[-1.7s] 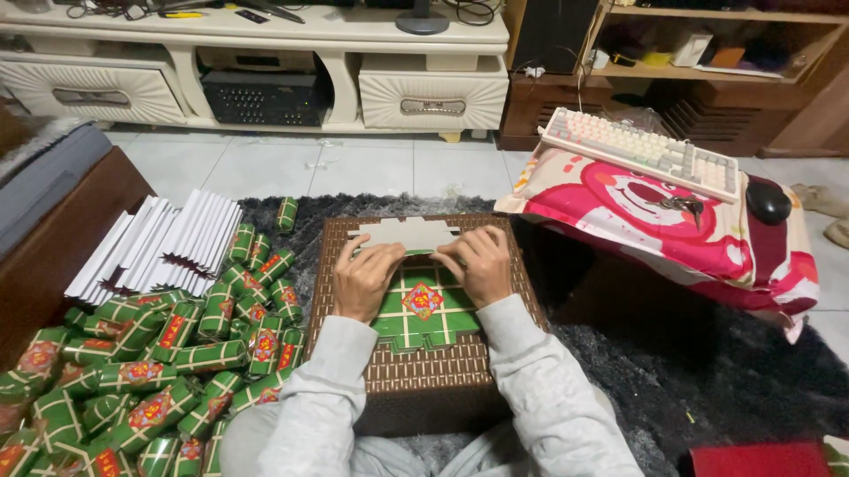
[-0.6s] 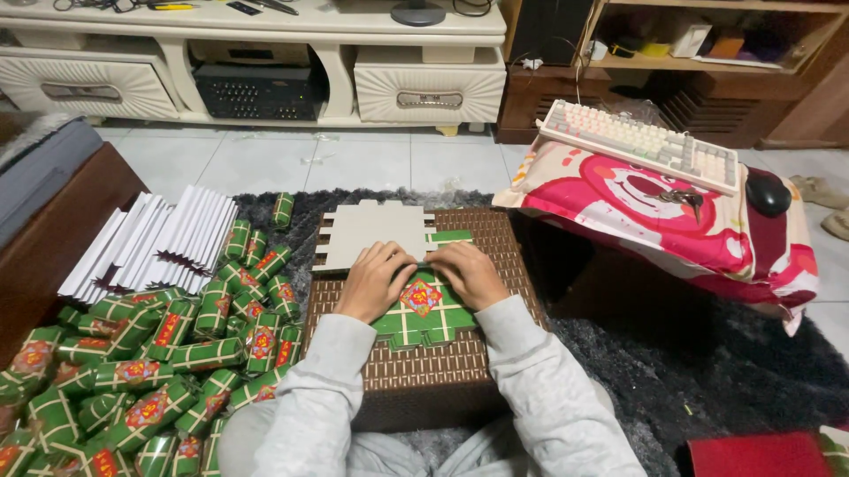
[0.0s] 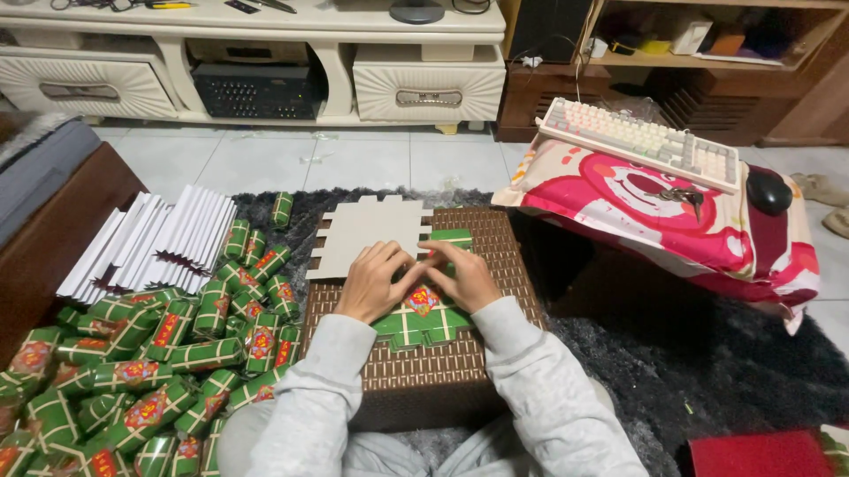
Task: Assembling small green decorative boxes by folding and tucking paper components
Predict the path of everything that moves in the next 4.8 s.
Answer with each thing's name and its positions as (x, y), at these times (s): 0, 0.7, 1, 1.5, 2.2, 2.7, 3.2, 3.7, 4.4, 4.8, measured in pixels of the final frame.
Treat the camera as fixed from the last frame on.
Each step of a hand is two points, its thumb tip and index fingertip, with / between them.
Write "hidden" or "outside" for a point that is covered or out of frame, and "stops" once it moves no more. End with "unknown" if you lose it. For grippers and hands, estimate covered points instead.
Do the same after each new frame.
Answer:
green printed die-cut box sheet with gray back: (373, 238) (392, 231) (394, 234) (414, 229) (428, 229) (427, 231) (412, 235) (414, 231) (405, 234) (403, 233)
left hand: (422, 265)/(409, 270) (408, 256)/(399, 252) (413, 263)/(410, 261) (376, 253)/(388, 245) (379, 261)/(393, 249) (374, 274)/(392, 263) (395, 266)/(404, 260) (399, 273)/(412, 259) (402, 274)/(405, 272) (405, 269)/(422, 257)
right hand: (426, 271)/(418, 244) (445, 250)/(437, 240) (434, 257)/(433, 242) (451, 243)/(444, 236) (439, 263)/(435, 259) (440, 265)/(435, 261) (433, 271)/(426, 265) (445, 259)/(437, 256) (438, 268)/(431, 264) (431, 261)/(422, 252)

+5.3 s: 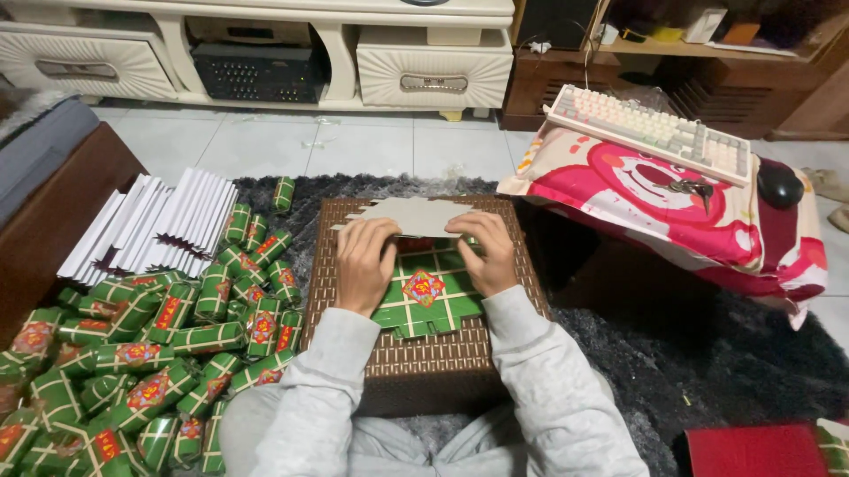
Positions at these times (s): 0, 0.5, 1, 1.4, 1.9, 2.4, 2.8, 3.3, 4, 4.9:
green printed die-cut box sheet with gray back: (414, 221) (422, 213) (421, 216) (423, 224) (405, 209) (411, 213) (411, 210) (408, 215) (412, 233) (408, 245)
left hand: (393, 241)/(400, 233) (370, 221)/(358, 207) (373, 217)/(357, 203) (381, 222)/(366, 206) (365, 216)/(349, 204) (369, 215)/(354, 202) (368, 217)/(352, 205) (363, 215)/(337, 191) (371, 225)/(349, 205) (379, 233)/(349, 191)
right hand: (455, 236)/(446, 230) (483, 217)/(506, 186) (488, 210)/(498, 194) (483, 214)/(484, 207) (467, 217)/(486, 204) (469, 220)/(475, 209) (474, 221)/(464, 222) (472, 216)/(489, 191) (469, 203)/(475, 186) (458, 213)/(453, 195)

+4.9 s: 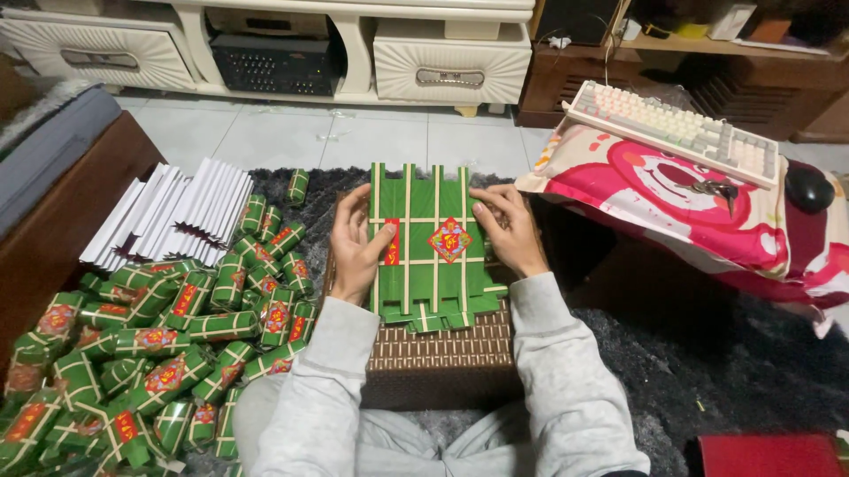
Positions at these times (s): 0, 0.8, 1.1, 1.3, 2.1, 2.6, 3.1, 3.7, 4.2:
green printed die-cut box sheet with gray back: (424, 240) (431, 249) (433, 251) (442, 247) (436, 249) (438, 250) (432, 252) stops
left hand: (396, 227)/(367, 185) (379, 223)/(363, 184) (385, 217)/(383, 207) (372, 208)/(399, 215) (398, 219)/(390, 193) (400, 225)/(402, 213) stops
right hand: (475, 209)/(471, 191) (482, 204)/(480, 210) (483, 204)/(480, 209) (491, 200)/(487, 203) (484, 202)/(478, 199) (485, 201)/(479, 199) (475, 212)/(474, 207) (477, 213)/(480, 182) (481, 213)/(471, 214)

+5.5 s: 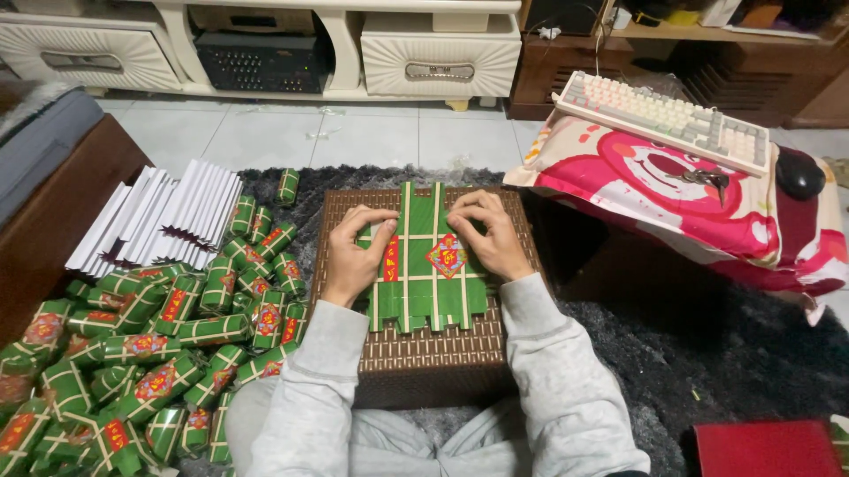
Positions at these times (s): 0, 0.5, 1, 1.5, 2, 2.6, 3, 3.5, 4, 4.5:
left hand: (392, 222)/(398, 216) (393, 227)/(398, 212) (400, 224)/(400, 233) (397, 229)/(402, 224) (401, 226)/(404, 224) (400, 226)/(402, 223) (403, 225)/(405, 224) (408, 222)/(412, 198) (406, 232)/(412, 229) (404, 212)/(408, 210)
right hand: (451, 219)/(446, 219) (446, 225)/(444, 228) (445, 222)/(442, 225) (445, 221)/(441, 221) (437, 223)/(430, 215) (441, 223)/(438, 211) (437, 223)/(435, 215) (437, 225)/(434, 217) (433, 227)/(432, 219) (457, 204)/(463, 172)

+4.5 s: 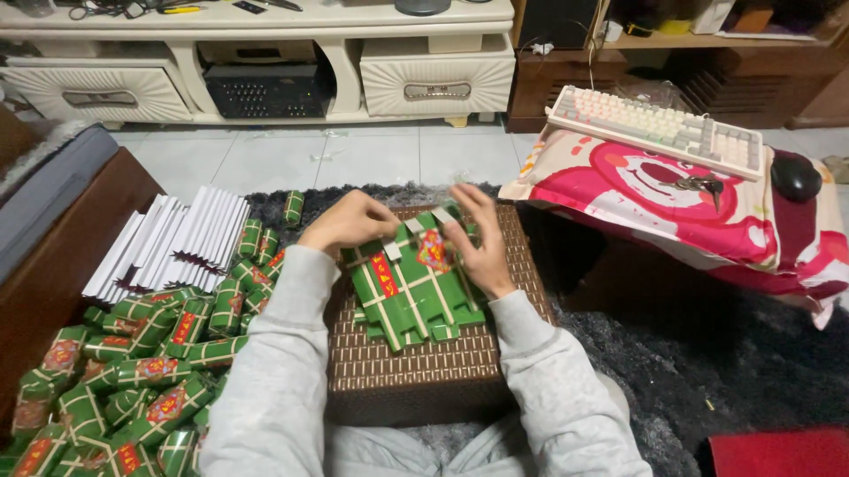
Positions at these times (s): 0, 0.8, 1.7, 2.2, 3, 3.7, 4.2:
green printed die-cut box sheet with gray back: (413, 269) (410, 203) (427, 187) (418, 186) (395, 181) (411, 183) (391, 184)
left hand: (397, 232)/(401, 229) (357, 216)/(370, 223) (370, 230)/(379, 216) (412, 255)/(387, 222) (377, 240)/(359, 227) (400, 243)/(382, 221) (398, 239)/(372, 218)
right hand: (448, 221)/(452, 190) (448, 225)/(452, 218) (459, 219)/(464, 210) (455, 223)/(459, 214) (447, 233)/(440, 231) (440, 238)/(440, 236) (451, 224)/(467, 212)

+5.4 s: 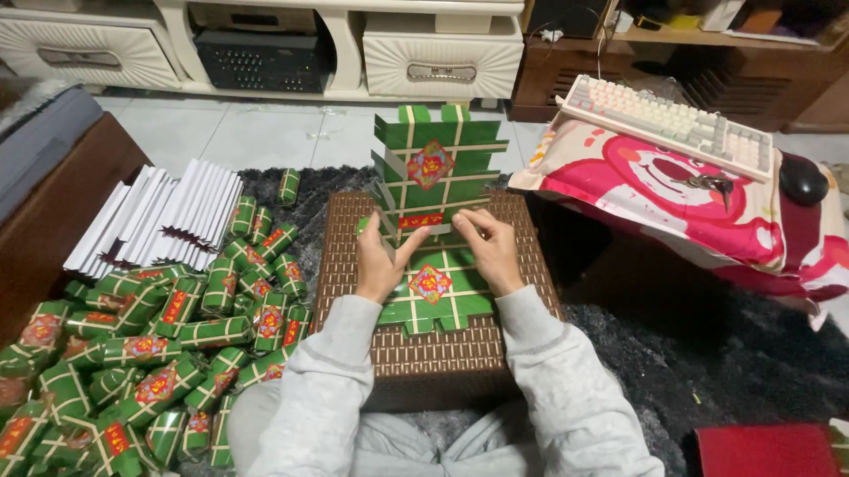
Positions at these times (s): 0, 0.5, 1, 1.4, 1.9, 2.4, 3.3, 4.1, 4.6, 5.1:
green printed die-cut box sheet with gray back: (432, 178) (425, 172) (427, 183) (439, 186) (443, 186) (450, 205) (470, 183) (431, 210) (429, 211) (435, 221)
left hand: (429, 231)/(407, 213) (431, 233)/(409, 213) (409, 242)/(389, 223) (443, 244)/(426, 224) (437, 238)/(416, 228) (433, 252)/(425, 238) (428, 239)/(379, 183) (379, 208)/(376, 198) (387, 208)/(388, 208) (390, 209)/(390, 208)
right hand: (453, 220)/(454, 209) (459, 221)/(455, 216) (475, 213)/(466, 217) (463, 217)/(465, 220) (471, 207)/(477, 195) (469, 210)/(478, 198) (491, 203)/(492, 200) (458, 220)/(461, 217) (481, 206)/(482, 201) (485, 215)/(477, 216)

